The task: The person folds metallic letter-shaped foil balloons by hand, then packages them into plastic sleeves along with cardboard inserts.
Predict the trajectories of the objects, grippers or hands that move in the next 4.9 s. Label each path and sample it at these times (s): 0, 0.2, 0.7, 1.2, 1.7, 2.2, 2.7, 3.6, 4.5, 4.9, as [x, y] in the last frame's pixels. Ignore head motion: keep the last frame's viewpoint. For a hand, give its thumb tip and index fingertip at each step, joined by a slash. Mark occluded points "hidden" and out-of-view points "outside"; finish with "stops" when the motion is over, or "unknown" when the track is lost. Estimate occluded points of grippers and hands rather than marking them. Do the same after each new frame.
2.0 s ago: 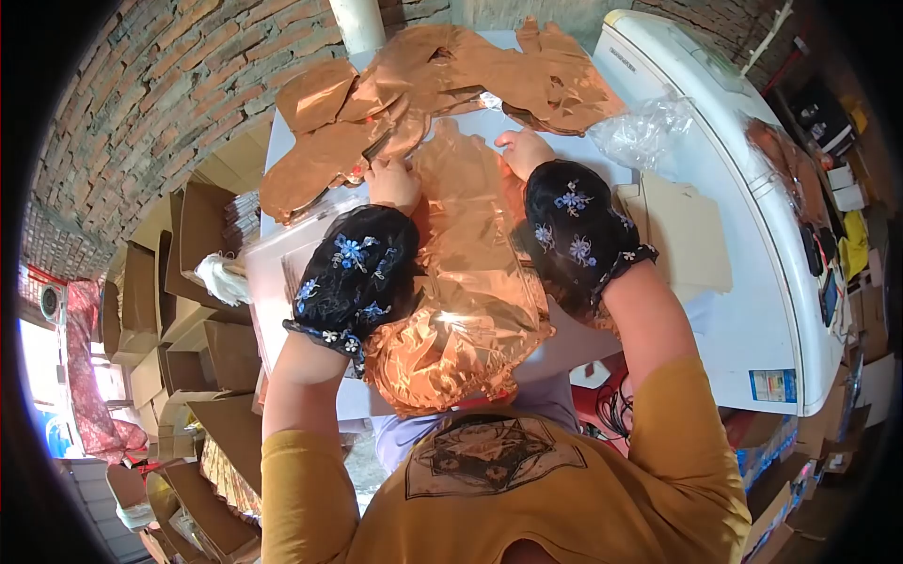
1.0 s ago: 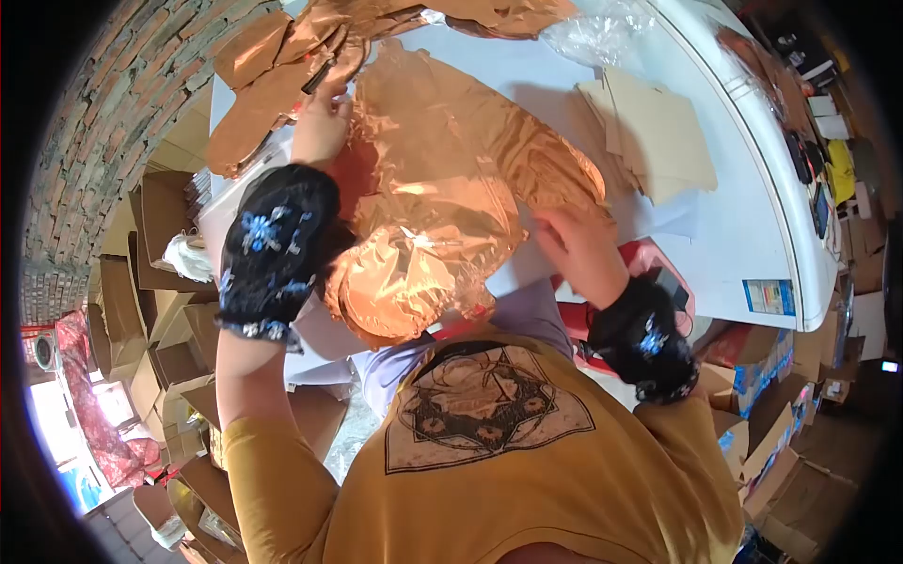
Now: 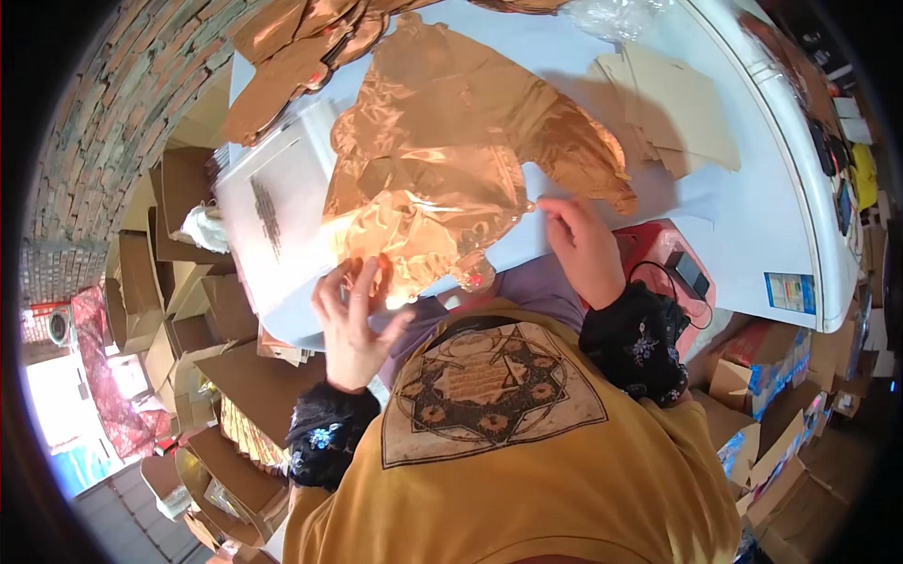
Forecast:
copper foil letter balloon: [444, 148] [442, 152] [444, 137] [449, 140] [450, 140] [451, 139] [450, 139] [427, 138] [417, 146] [420, 155]
left hand: [407, 314]/[370, 261] [416, 313]/[384, 260] [443, 291]/[427, 240] [434, 277]/[425, 242] [439, 264]/[440, 243] [456, 265]/[453, 239] [458, 269]/[450, 241] [446, 261]/[438, 230] [448, 260]/[437, 227] [340, 271]/[329, 249]
right hand: [553, 222]/[547, 205] [537, 247]/[540, 258] [483, 274]/[472, 291] [486, 272]/[474, 284] [486, 269]/[474, 287] [485, 270]/[469, 280] [484, 271]/[469, 287] [450, 156]/[437, 131] [435, 144]/[422, 116] [435, 145]/[423, 117]

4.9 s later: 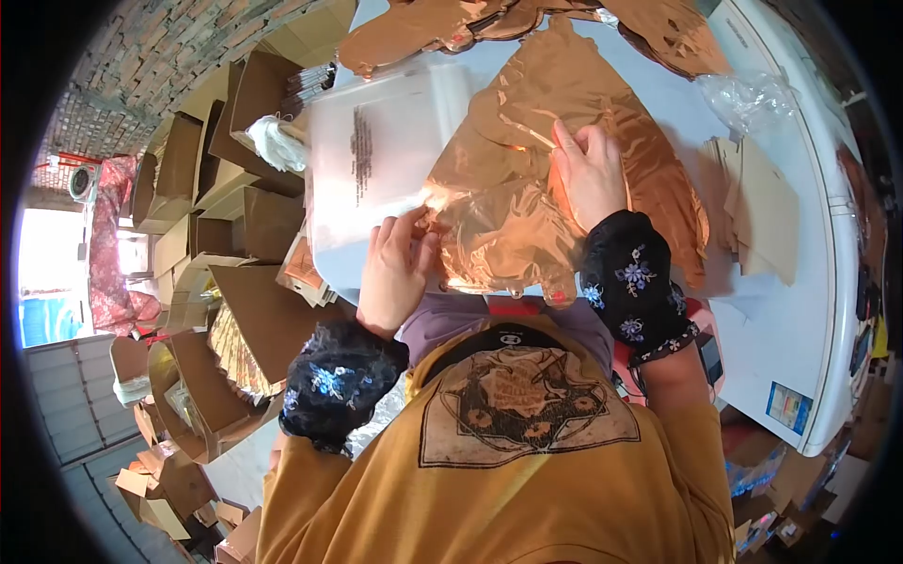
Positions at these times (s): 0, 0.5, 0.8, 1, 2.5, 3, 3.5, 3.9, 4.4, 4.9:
copper foil letter balloon: [547, 162] [562, 154] [563, 147] [561, 148] [562, 152] [557, 150] [554, 146] [565, 144] [603, 139] [597, 150]
left hand: [428, 239]/[424, 213] [516, 220]/[525, 226] [522, 210]/[524, 200] [523, 215]/[536, 202] [556, 246]/[565, 215] [554, 245]/[563, 216] [427, 239]/[403, 211] [444, 194]/[445, 200] [558, 175]/[564, 178] [525, 126]/[541, 105]
right hand: [558, 157]/[558, 126] [559, 156]/[562, 124] [563, 158]/[566, 124] [561, 160]/[564, 126] [632, 121]/[619, 106] [556, 166]/[566, 123] unknown

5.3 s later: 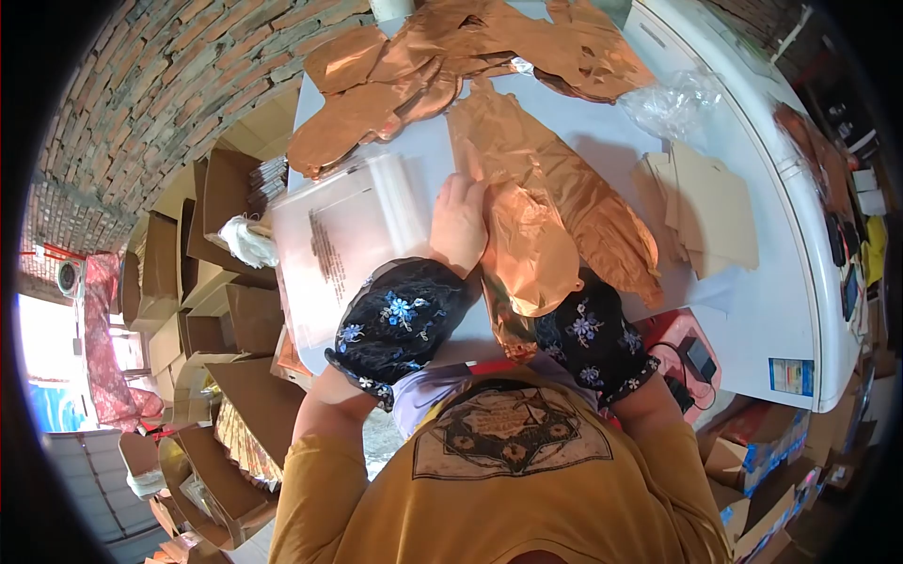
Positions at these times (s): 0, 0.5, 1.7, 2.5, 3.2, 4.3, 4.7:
left hand: [480, 205]/[486, 181] [487, 207]/[489, 182] [492, 164]/[473, 132] [518, 230]/[510, 202] [517, 229]/[509, 206] [512, 224]/[509, 214] [492, 202]/[497, 180]
right hand: [505, 246]/[495, 216] [504, 224]/[507, 189] [504, 331]/[512, 276] [589, 296]/[615, 268] [666, 293]/[675, 294] [551, 266]/[558, 257] [505, 317]/[516, 296]

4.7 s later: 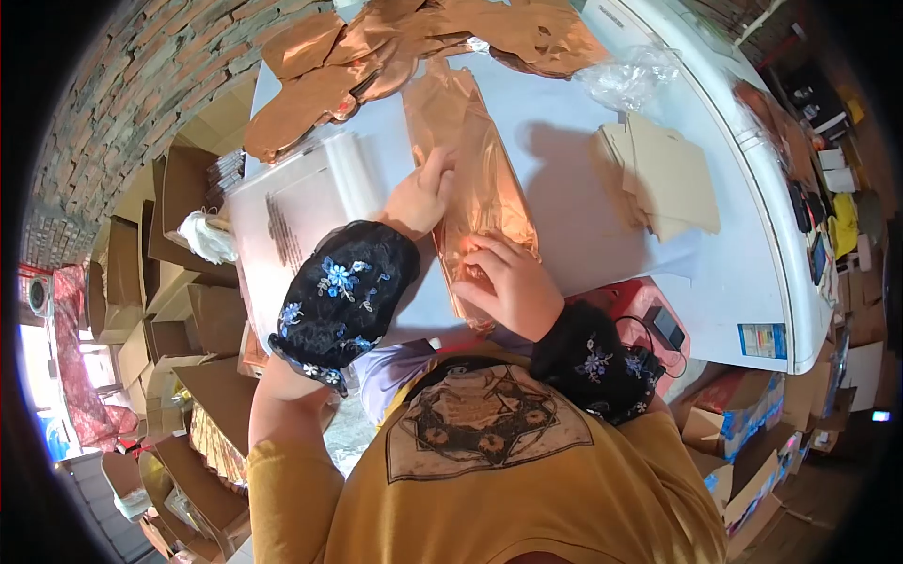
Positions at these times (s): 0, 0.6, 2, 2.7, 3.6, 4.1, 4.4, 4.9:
copper foil letter balloon: [476, 183] [474, 185] [464, 176] [463, 177] [462, 174] [459, 172] [456, 172] [466, 179]
left hand: [448, 173]/[453, 152] [450, 185]/[457, 171] [457, 200]/[463, 172] [468, 207]/[464, 171] [474, 206]/[465, 170] [478, 215]/[466, 175] stops
right hand: [466, 286]/[476, 264] [477, 288]/[477, 268] [457, 158]/[455, 114] [448, 136]/[454, 98] [416, 144]/[405, 115] [411, 142]/[405, 107] [406, 123]/[399, 100] [494, 254]/[481, 194]

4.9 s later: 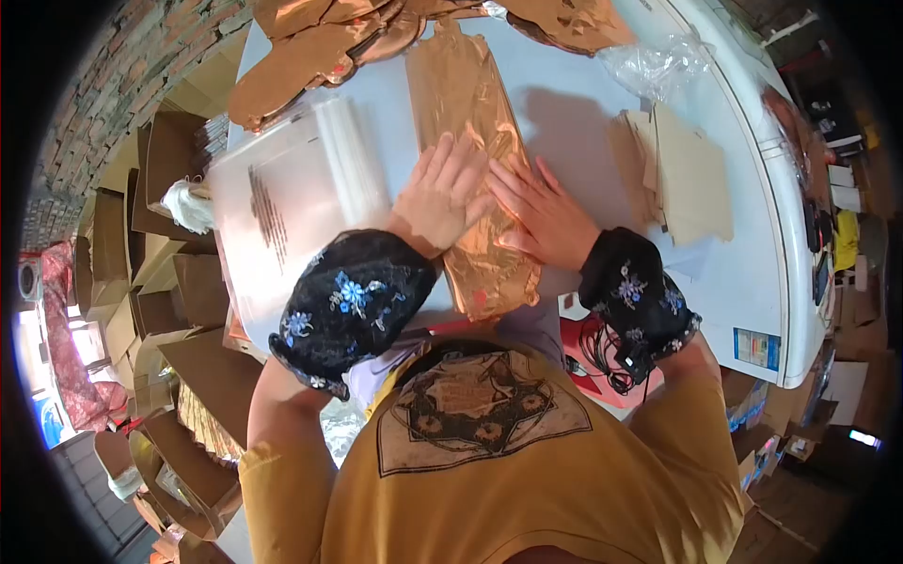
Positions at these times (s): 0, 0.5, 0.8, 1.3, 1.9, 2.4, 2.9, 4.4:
copper foil letter balloon: [477, 158] [482, 168] [475, 155] [482, 140] [486, 171] stops
left hand: [486, 197]/[480, 152] [484, 196]/[480, 151] [485, 191]/[479, 148] [466, 162]/[465, 156] [456, 182]/[471, 159] [456, 183]/[465, 164] [456, 184]/[466, 165] [457, 188]/[464, 171]
right hand: [502, 242]/[493, 177] [510, 299]/[499, 267] [523, 253]/[523, 240] [544, 169]/[537, 180] [565, 215]/[548, 191] [559, 200]/[538, 194] [521, 159]/[526, 160] [543, 210]/[518, 189]

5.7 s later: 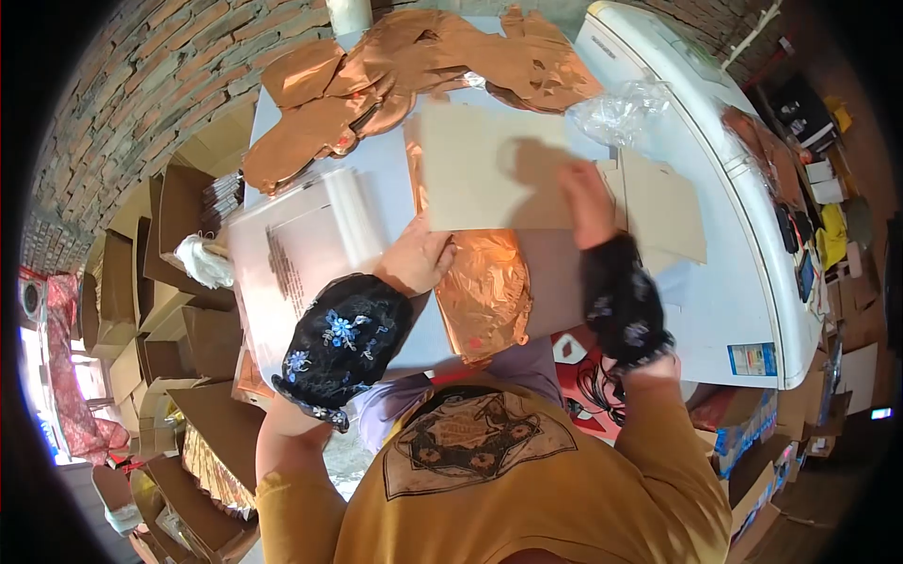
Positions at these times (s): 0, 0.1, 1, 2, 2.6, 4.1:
copper foil letter balloon: [473, 251] [471, 251] [473, 270] [477, 262] [477, 263] [481, 268]
beige cardboard insert: [497, 168] [461, 190] [450, 204] [462, 196] [458, 196] [457, 202]
left hand: [449, 250]/[455, 226] [448, 250]/[454, 232] [463, 295]/[465, 258] [462, 294]/[465, 259] [467, 316]/[459, 278] [497, 323]/[491, 282]
right hand: [564, 168]/[563, 167] [517, 181]/[522, 176] [475, 212]/[450, 199] [492, 177]/[474, 157] [476, 224]/[459, 205] [471, 239]/[459, 212]

